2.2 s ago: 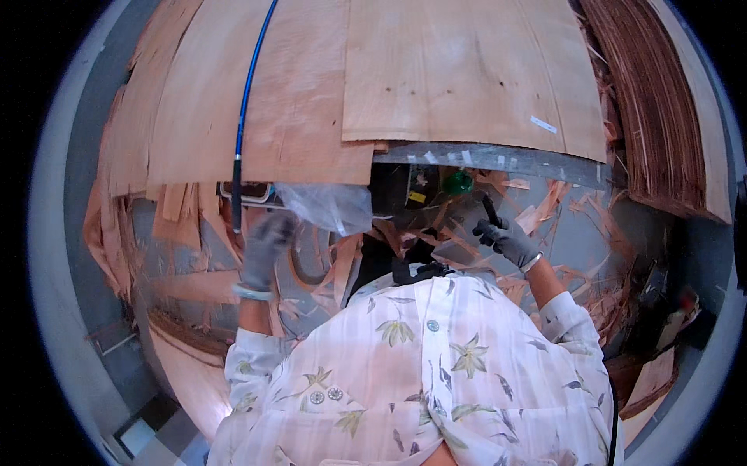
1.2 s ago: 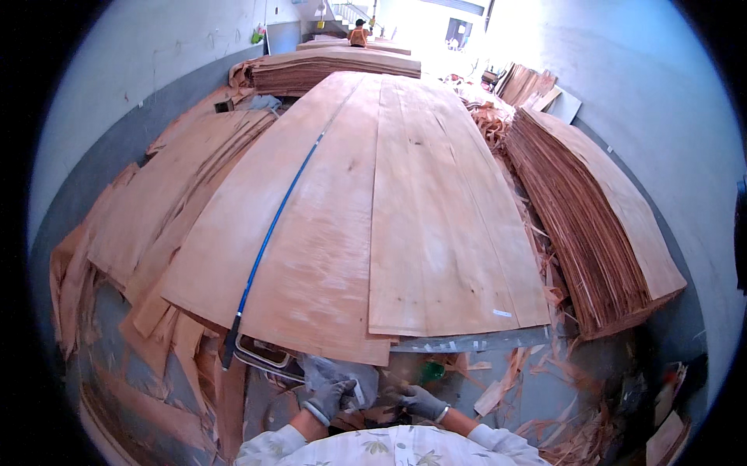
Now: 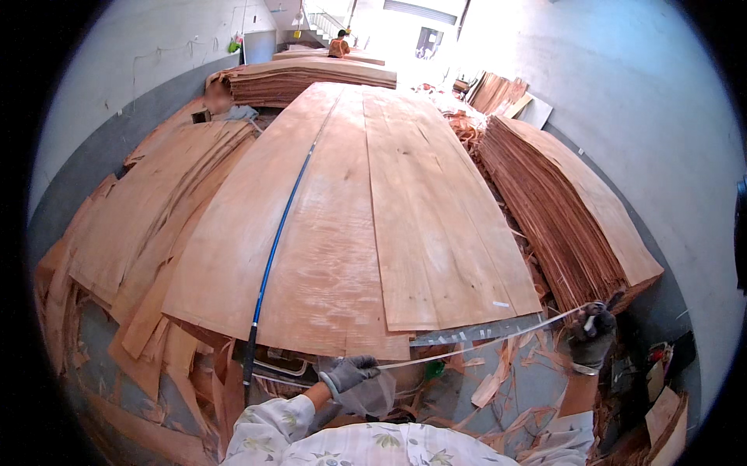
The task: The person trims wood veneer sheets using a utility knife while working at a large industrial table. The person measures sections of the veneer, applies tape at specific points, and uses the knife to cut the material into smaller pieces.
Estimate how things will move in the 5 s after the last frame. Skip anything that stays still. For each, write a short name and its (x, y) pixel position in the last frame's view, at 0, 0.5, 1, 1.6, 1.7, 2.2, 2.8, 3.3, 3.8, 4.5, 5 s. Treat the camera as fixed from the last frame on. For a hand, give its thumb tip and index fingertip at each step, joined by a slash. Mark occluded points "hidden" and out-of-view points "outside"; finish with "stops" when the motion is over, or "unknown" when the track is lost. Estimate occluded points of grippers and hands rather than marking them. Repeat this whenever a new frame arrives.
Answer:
black utility knife: (612, 302) (518, 349) (344, 372) hidden hidden hidden (322, 375) (315, 364) hidden hidden (318, 365)
long white tape strip: (479, 346) (411, 377) (323, 396) (346, 400) (352, 400) (353, 400) (302, 380) (306, 375) (294, 382) (263, 406) hidden
left hand: (379, 371)/(380, 368) (382, 391)/(382, 386) (312, 412)/(314, 406) (307, 402)/(306, 399) (314, 404)/(315, 401) (291, 380)/(291, 379) (279, 356)/(278, 344) (293, 350)/(289, 339) (287, 351)/(279, 339) (254, 464)/(252, 465) (292, 465)/(292, 464)
right hand: (595, 318)/(589, 315) (521, 362)/(521, 355) (351, 393)/(339, 385) (350, 379)/(346, 373) (357, 375)/(352, 367) (320, 377)/(316, 367) (322, 385)/(318, 374) (313, 378)/(308, 368) (306, 380)/(303, 373) (311, 374)/(313, 373) (327, 388)/(320, 377)

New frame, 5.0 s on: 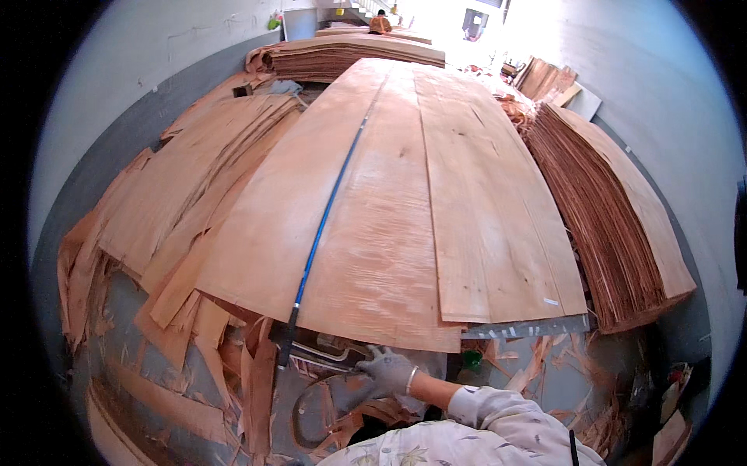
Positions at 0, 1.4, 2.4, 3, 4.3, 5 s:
black utility knife: (363, 352) (620, 387) (621, 294) (598, 238) (533, 131) (478, 123)
long white tape strip: hidden (583, 341) (622, 297) (595, 239) (532, 136) (499, 135)
left hand: (316, 449)/(316, 448) (570, 324)/(569, 322) (623, 292)/(619, 294) (593, 236)/(590, 236) (518, 161)/(510, 154) (495, 142)/(487, 136)
right hand: (369, 377)/(363, 364) (615, 392)/(613, 391) (626, 301)/(616, 294) (601, 243)/(595, 240) (537, 134)/(534, 136) (483, 127)/(480, 128)

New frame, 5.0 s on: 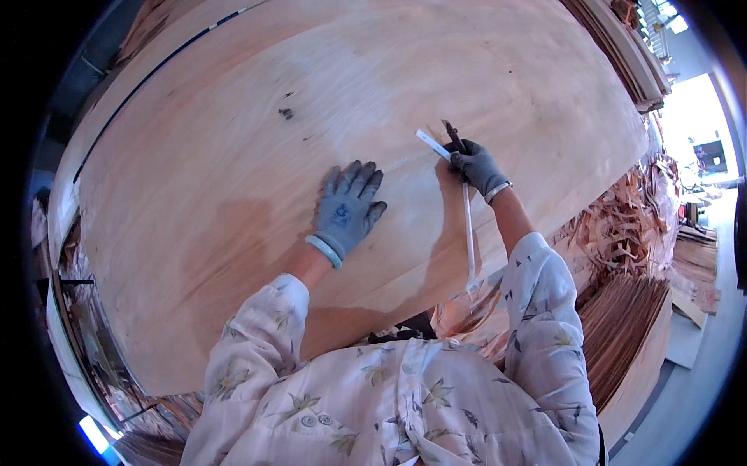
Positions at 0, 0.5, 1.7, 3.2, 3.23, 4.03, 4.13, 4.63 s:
black utility knife: (454, 137) (440, 154) (521, 154) (584, 208) (584, 204) (592, 209) (591, 216) (582, 234)
long white tape strip: (467, 210) (466, 234) (509, 216) hidden hidden hidden hidden hidden
large pale veneer sheet: (362, 151) (362, 151) (362, 151) (362, 151) (362, 151) (462, 146) (465, 152) (478, 165)
left hand: (383, 204)/(384, 174) (421, 174)/(425, 148) (471, 147)/(474, 121) (478, 273)/(481, 244) (477, 273)/(480, 244) (472, 295)/(475, 278) (473, 305)/(475, 287) (492, 225)/(488, 194)
right hand: (451, 155)/(446, 151) (458, 160)/(456, 154) (520, 168)/(510, 163) (578, 209)/(569, 212) (577, 203)/(568, 207) (580, 208)/(580, 215) (579, 217)/(579, 224) (573, 237)/(571, 240)

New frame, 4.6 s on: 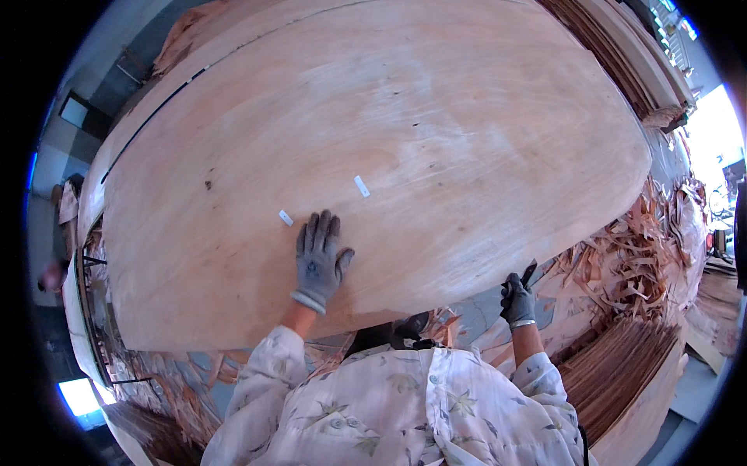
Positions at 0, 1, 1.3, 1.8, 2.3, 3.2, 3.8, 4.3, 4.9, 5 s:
black utility knife: (529, 273) (484, 259) (425, 271) (411, 285) (409, 284) (417, 299) (419, 300) (424, 299) stops
long white tape strip: hidden (460, 271) (401, 283) (392, 294) (388, 295) (403, 312) (404, 314) (409, 311) (406, 305) (406, 303)
large pale veneer sheet: (391, 192) (456, 134) stops
left hand: (351, 253)/(338, 222) (358, 238)/(346, 207) (372, 278)/(372, 271) (377, 287)/(376, 285) (371, 280)/(373, 284) (391, 305)/(387, 307) (392, 307)/(387, 312) (396, 306)/(391, 309) (399, 306)/(399, 306) (398, 305)/(398, 305)
right hand: (514, 275)/(513, 279) (468, 278)/(467, 269) (413, 289)/(413, 283) (402, 305)/(402, 300) (402, 307)/(401, 300) (410, 321)/(410, 313) (413, 323)/(413, 317) (422, 320)/(420, 316) (419, 317)/(417, 311) (418, 317)/(416, 310)

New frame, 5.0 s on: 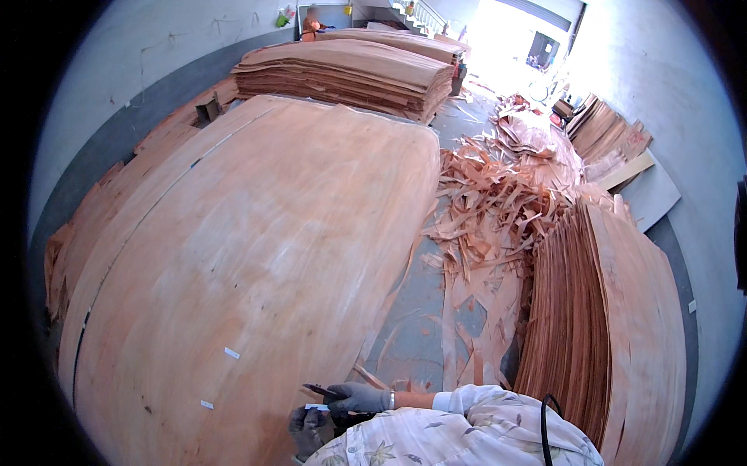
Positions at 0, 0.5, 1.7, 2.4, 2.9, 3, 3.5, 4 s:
black utility knife: (323, 391) (322, 391) (351, 394) (419, 354) (492, 296) (494, 296) (492, 292) (475, 301)
long white tape strip: (316, 407) (316, 405) (333, 404) (382, 335) (439, 265) (436, 248) (449, 236) (419, 209)
left hand: (315, 412)/(316, 412) (311, 412)/(307, 412) (337, 409)/(337, 407) (352, 305)/(352, 302) (438, 270)/(437, 265) (440, 252)/(438, 248) (434, 223)/(434, 222) (422, 210)/(423, 210)
right hand: (328, 409)/(328, 406) (328, 407)/(323, 405) (350, 414)/(345, 408) (412, 366)/(407, 357) (487, 310)/(480, 308) (488, 310)/(481, 307) (483, 303)/(476, 302) (466, 314)/(461, 312)

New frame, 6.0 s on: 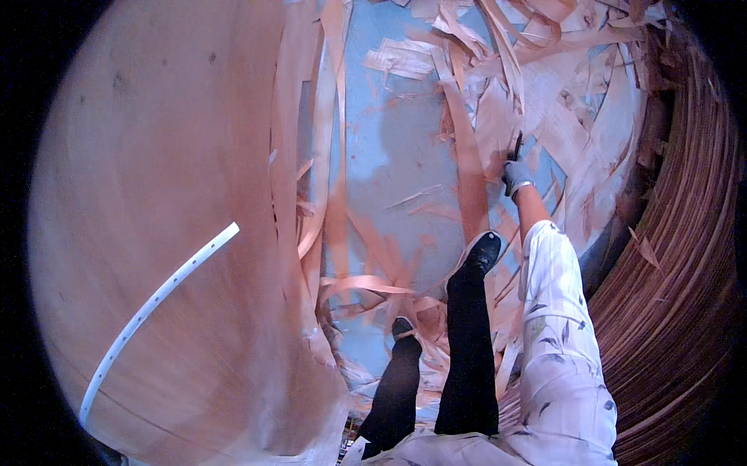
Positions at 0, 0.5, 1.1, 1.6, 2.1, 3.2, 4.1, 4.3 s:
black utility knife: (516, 148) (510, 151) (551, 206) (536, 421) outside hidden outside outside
long white tape strip: hidden hidden (142, 316) (115, 440) outside outside outside outside
long veneer offcut: (504, 87) (499, 100) (548, 136) (535, 376) outside outside outside outside
right hand: (505, 164)/(505, 165) (497, 167)/(493, 162) (531, 226)/(549, 195) (509, 435)/(522, 410) outside unknown

